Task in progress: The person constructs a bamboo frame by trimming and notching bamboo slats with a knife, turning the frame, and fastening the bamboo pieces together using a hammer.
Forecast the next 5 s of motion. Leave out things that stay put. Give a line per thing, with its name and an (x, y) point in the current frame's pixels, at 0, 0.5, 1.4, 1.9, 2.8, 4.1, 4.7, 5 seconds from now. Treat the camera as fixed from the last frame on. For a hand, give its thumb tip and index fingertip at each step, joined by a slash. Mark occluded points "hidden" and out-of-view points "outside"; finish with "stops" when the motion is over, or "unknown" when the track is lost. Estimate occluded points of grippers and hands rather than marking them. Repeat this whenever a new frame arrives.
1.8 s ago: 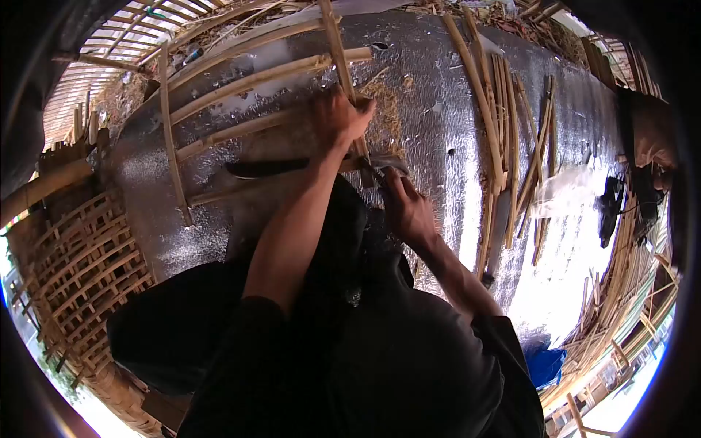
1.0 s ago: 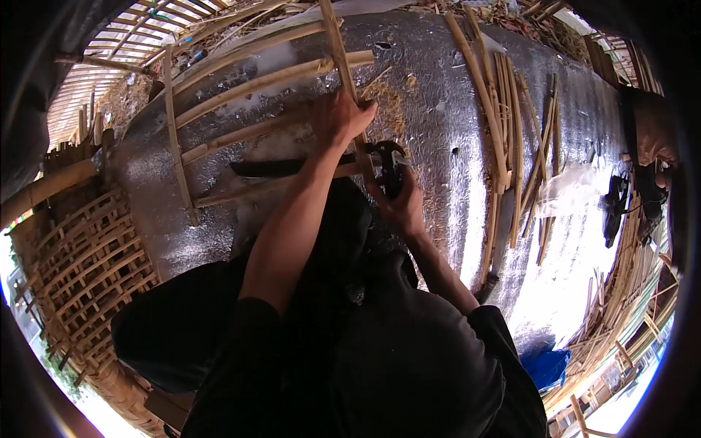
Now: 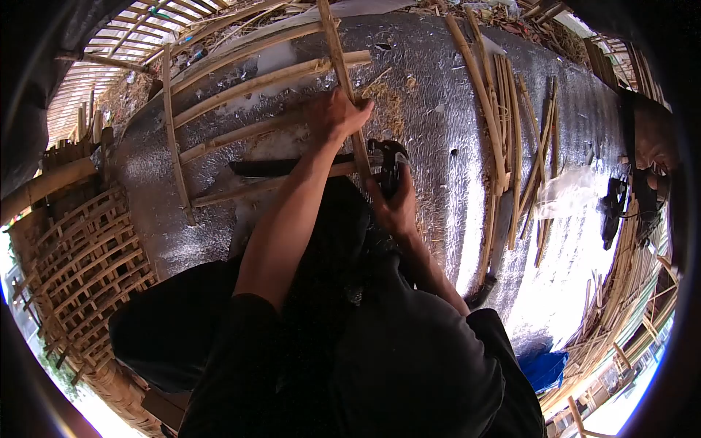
ladder-like bamboo slat frame: (259, 99) (257, 98) (257, 94) (258, 96) (257, 97) (100, 157) (185, 160) (274, 95)
black claw hammer: (390, 165) (396, 178) (384, 161) (378, 173) (392, 204) (395, 196) (398, 198) (391, 198)
left hand: (369, 103)/(342, 103) (366, 101)/(338, 99) (374, 93)/(347, 90) (372, 96)/(351, 95) (371, 100)/(343, 102) (61, 61)/(69, 89) (167, 14)/(188, 41) (390, 79)/(364, 87)
right hand: (371, 182)/(392, 161) (397, 197)/(406, 169) (388, 192)/(389, 153) (385, 205)/(384, 168) (386, 213)/(376, 190) (393, 205)/(401, 193) (400, 203)/(409, 179) (387, 169)/(381, 164)

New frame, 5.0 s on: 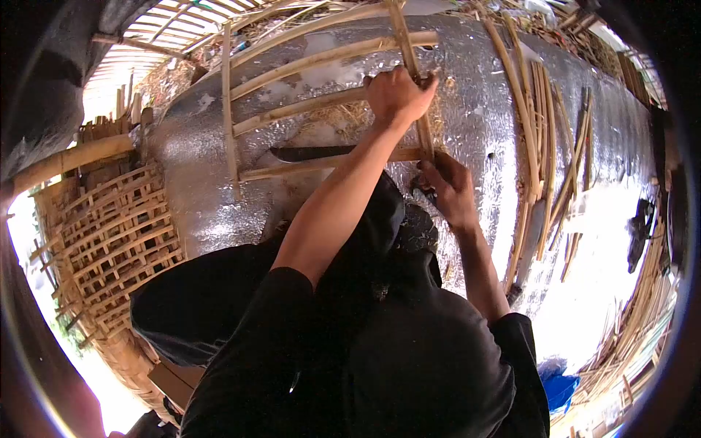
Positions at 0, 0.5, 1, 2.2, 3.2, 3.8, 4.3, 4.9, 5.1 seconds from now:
ladder-like bamboo slat frame: (320, 85) (315, 86) (317, 84) (308, 105) (310, 102) (310, 103) (309, 103) (314, 101) (309, 99)
black claw hammer: (427, 193) (457, 215) hidden (428, 165) (437, 165) (447, 166) (437, 170) (464, 152) (458, 151)
left hand: (432, 78)/(407, 84) (407, 159)/(405, 136) (398, 160)/(400, 139) (396, 164)/(394, 145) (402, 172)/(401, 153) (396, 169)/(398, 152) (408, 181)/(394, 150) stops
right hand: (426, 163)/(419, 158) (415, 160)/(414, 155) (417, 161)/(420, 152) (432, 176)/(434, 167) (442, 181)/(445, 182) (436, 178)/(437, 183) (434, 181)/(439, 187) (445, 175)/(442, 181) (458, 166)/(451, 185)

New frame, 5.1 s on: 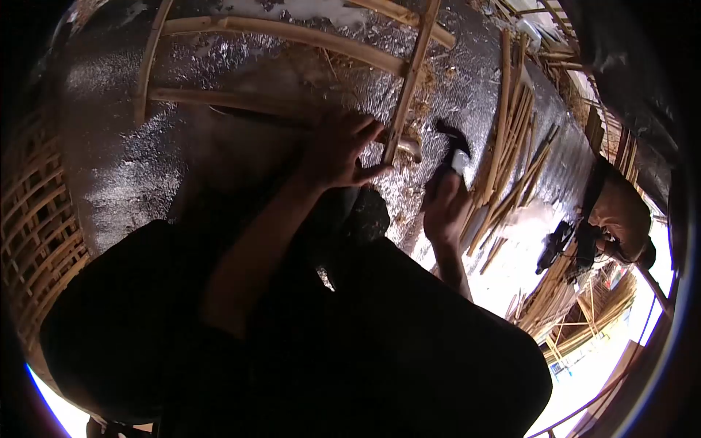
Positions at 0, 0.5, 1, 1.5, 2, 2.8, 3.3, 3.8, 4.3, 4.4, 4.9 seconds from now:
ladder-like bamboo slat frame: (287, 31) (288, 34) (298, 20) outside hidden hidden hidden hidden hidden hidden hidden
black claw hammer: (453, 155) (416, 158) (452, 177) (452, 203) stops
left hand: (389, 170)/(382, 128) (386, 171)/(377, 130) (393, 173)/(385, 123) (463, 46)/(464, 26) unknown
right hand: (453, 173)/(430, 184) (426, 181)/(416, 174) (447, 188)/(452, 189) (460, 174)/(494, 170) (439, 160)/(469, 154) (424, 165)/(447, 154) (422, 168)/(442, 156) (500, 120)/(481, 94) (495, 132)/(476, 108) (516, 124)/(500, 96) (536, 57)/(523, 62)

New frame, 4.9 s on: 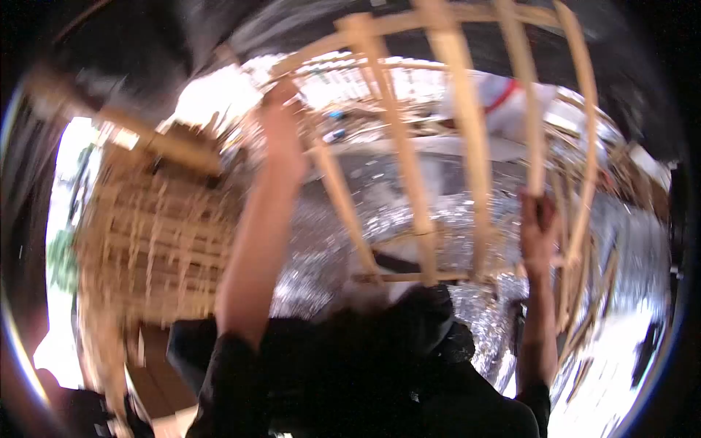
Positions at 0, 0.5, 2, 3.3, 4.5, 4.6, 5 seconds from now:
ladder-like bamboo slat frame: (449, 142) (457, 180) (472, 276) (488, 215) (484, 214) stops
black claw hammer: (518, 328) (518, 328) (518, 328) (525, 312) (478, 296) stops
left hand: (295, 89)/(291, 86) (414, 156)/(410, 162) (453, 268)/(435, 233) (453, 290)/(450, 278) (458, 288)/(443, 284) stops
right hand: (523, 193)/(523, 200) (509, 226)/(518, 225) (510, 348)/(510, 308) (524, 307)/(532, 303) (473, 311)/(484, 297) stops

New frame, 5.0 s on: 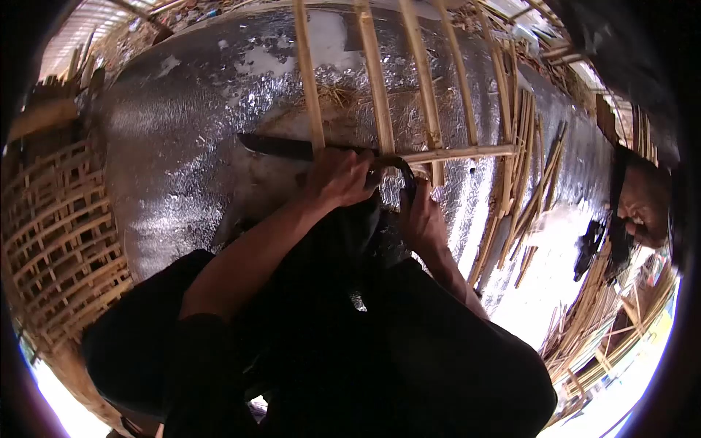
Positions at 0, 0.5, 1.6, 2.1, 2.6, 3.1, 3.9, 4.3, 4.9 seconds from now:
ladder-like bamboo slat frame: (412, 74) (415, 77) (415, 74) (432, 83) (427, 78) (440, 73) (444, 86) stops
black claw hammer: (405, 178) (425, 179) (383, 189) (480, 144) (462, 103) (468, 99) (395, 190) (388, 198) (401, 175)
long dark-bladed knife: (305, 150) (305, 150) (305, 150) (305, 150) (317, 155) (300, 164) stops
left hand: (383, 174)/(364, 162) (374, 166)/(366, 157) (343, 103)/(318, 87) (350, 117)/(342, 107) (333, 170)/(320, 140) (334, 104)/(320, 107) (368, 130)/(361, 129) (374, 139)/(359, 135) (374, 133)/(361, 138)
right hand: (409, 199)/(420, 184) (417, 193)/(426, 177) (381, 202)/(390, 185) (468, 145)/(476, 140) (450, 103)/(463, 100) (456, 102)/(470, 99) (394, 204)/(401, 186) (386, 204)/(390, 188) (402, 189)/(405, 170)

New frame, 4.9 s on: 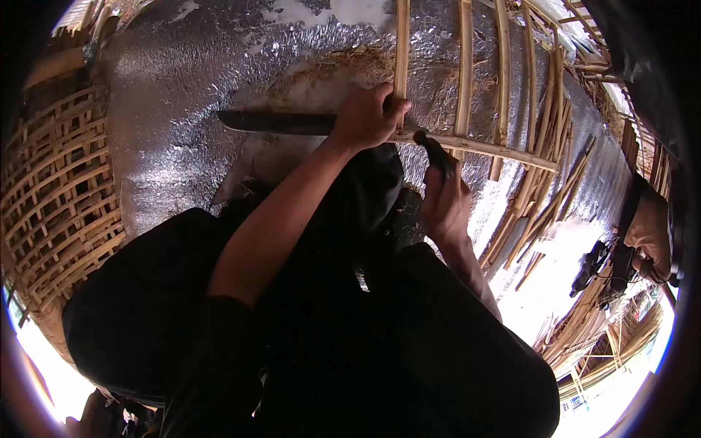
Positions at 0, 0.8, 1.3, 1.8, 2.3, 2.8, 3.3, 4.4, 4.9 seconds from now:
ladder-like bamboo slat frame: (491, 68) (499, 74) (498, 81) (498, 72) (500, 77) (501, 62) (488, 68) (414, 54) (413, 61)
black claw hammer: (436, 154) (436, 149) (451, 153) (422, 137) (478, 147) (420, 126) (524, 123) (440, 126) (440, 147)
left hand: (409, 104)/(393, 107) (406, 100)/(393, 101) (402, 100)/(393, 102) (407, 93)/(398, 96) (398, 96)/(388, 95) (399, 83)/(391, 85) (425, 113)/(396, 102) (392, 89)/(358, 47) (388, 90)/(355, 54)
right hand: (434, 171)/(441, 150) (419, 163)/(425, 145) (420, 160)/(428, 147) (419, 150)/(428, 139) (440, 155)/(440, 140) (425, 152)/(430, 139) (510, 120)/(520, 114) (423, 131)/(437, 107) (431, 160)/(445, 138)

